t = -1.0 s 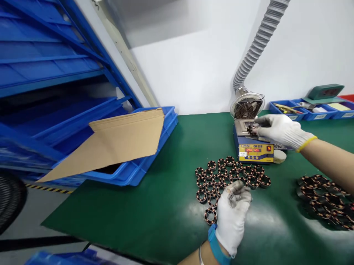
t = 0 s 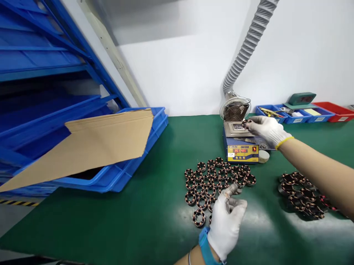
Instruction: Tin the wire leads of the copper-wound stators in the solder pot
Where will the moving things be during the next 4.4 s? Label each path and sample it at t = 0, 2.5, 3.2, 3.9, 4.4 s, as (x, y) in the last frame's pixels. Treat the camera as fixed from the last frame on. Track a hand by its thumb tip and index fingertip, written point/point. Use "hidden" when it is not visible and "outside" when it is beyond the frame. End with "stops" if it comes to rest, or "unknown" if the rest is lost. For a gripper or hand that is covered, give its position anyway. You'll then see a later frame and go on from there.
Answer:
copper-wound stator: (247, 124) (288, 189) stops
copper-wound stator: hidden (234, 190) (252, 202) (241, 206) (243, 205)
left hand: (244, 200)/(238, 187) (236, 201)/(236, 194) (249, 218)/(244, 190) (250, 211)/(239, 193) (244, 212)/(243, 192)
right hand: (246, 127)/(248, 123) (279, 214)/(274, 205) (250, 203)/(241, 195) (253, 206)/(246, 203) (246, 208)/(241, 197)

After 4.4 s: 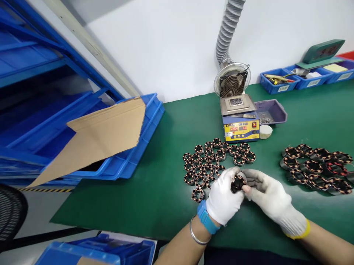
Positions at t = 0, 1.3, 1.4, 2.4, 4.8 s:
copper-wound stator: (238, 183) (248, 178) (247, 179) (251, 160) (244, 98)
left hand: (240, 189)/(239, 170) (239, 178)/(235, 189) (244, 183)/(239, 196) (223, 181)/(230, 188) (236, 177)/(232, 167)
right hand: (240, 185)/(237, 174) (248, 181)/(247, 169) (246, 182)/(246, 170) (253, 161)/(255, 149) (241, 102)/(244, 95)

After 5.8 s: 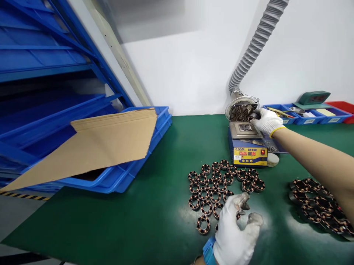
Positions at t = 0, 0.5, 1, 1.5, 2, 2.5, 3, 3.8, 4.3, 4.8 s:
copper-wound stator: (255, 116) (253, 120) (275, 173) hidden hidden hidden hidden hidden hidden hidden
copper-wound stator: (248, 187) (248, 187) (248, 187) (251, 198) (255, 214) (256, 224) (262, 211) (265, 211) (268, 205) (269, 205)
left hand: (252, 218)/(248, 198) (251, 216)/(246, 196) (249, 213)/(243, 192) (258, 199)/(250, 191) (260, 221)/(252, 196) (255, 226)/(254, 194) (262, 228)/(263, 234) (253, 209)/(246, 200) (266, 227)/(262, 224) (255, 216)/(252, 216)
right hand: (251, 118)/(254, 113) (250, 120)/(255, 117) (276, 174)/(265, 167) (290, 208)/(280, 196) (264, 218)/(252, 201) (256, 224)/(254, 206) (262, 216)/(258, 199) (270, 208)/(259, 198) (273, 203)/(261, 195) (275, 203)/(261, 193)

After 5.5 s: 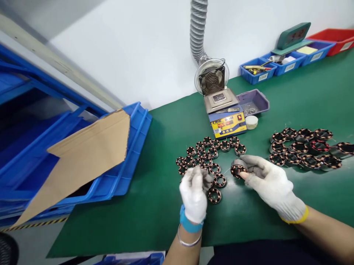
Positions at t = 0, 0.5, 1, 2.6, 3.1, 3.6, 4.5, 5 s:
copper-wound stator: (238, 169) (238, 169) (230, 110) hidden (203, 163) (213, 127) (224, 88) (228, 89)
left hand: (204, 170)/(208, 174) (221, 179)/(224, 188) (228, 192)/(230, 198) (212, 163)/(204, 154) (207, 164)/(206, 156) (212, 166)/(216, 160) stops
right hand: (237, 173)/(239, 160) (237, 171)/(240, 158) (229, 116)/(233, 104) unknown

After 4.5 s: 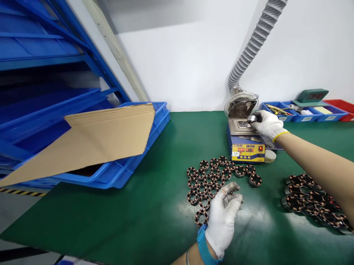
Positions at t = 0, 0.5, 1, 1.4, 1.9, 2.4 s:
copper-wound stator: (253, 119) (259, 123) (283, 202) (285, 201) (288, 200) (292, 198)
copper-wound stator: (255, 180) (255, 180) (255, 180) (260, 186) (266, 194) (244, 208)
left hand: (242, 192)/(239, 186) (243, 193)/(236, 185) (253, 204)/(246, 186) (269, 194)/(260, 183) (268, 201)/(264, 195) (255, 215)/(241, 185)
right hand: (251, 123)/(253, 115) (259, 125)/(258, 119) (285, 196)/(277, 195) (286, 200)/(277, 189) (284, 210)/(278, 194) (252, 208)/(244, 192)

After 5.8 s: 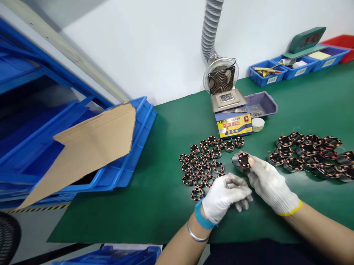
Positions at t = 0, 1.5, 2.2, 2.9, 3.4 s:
left hand: (253, 189)/(244, 184) (241, 178)/(239, 187) (231, 186)/(219, 199) (229, 174)/(225, 189) (244, 192)/(238, 204)

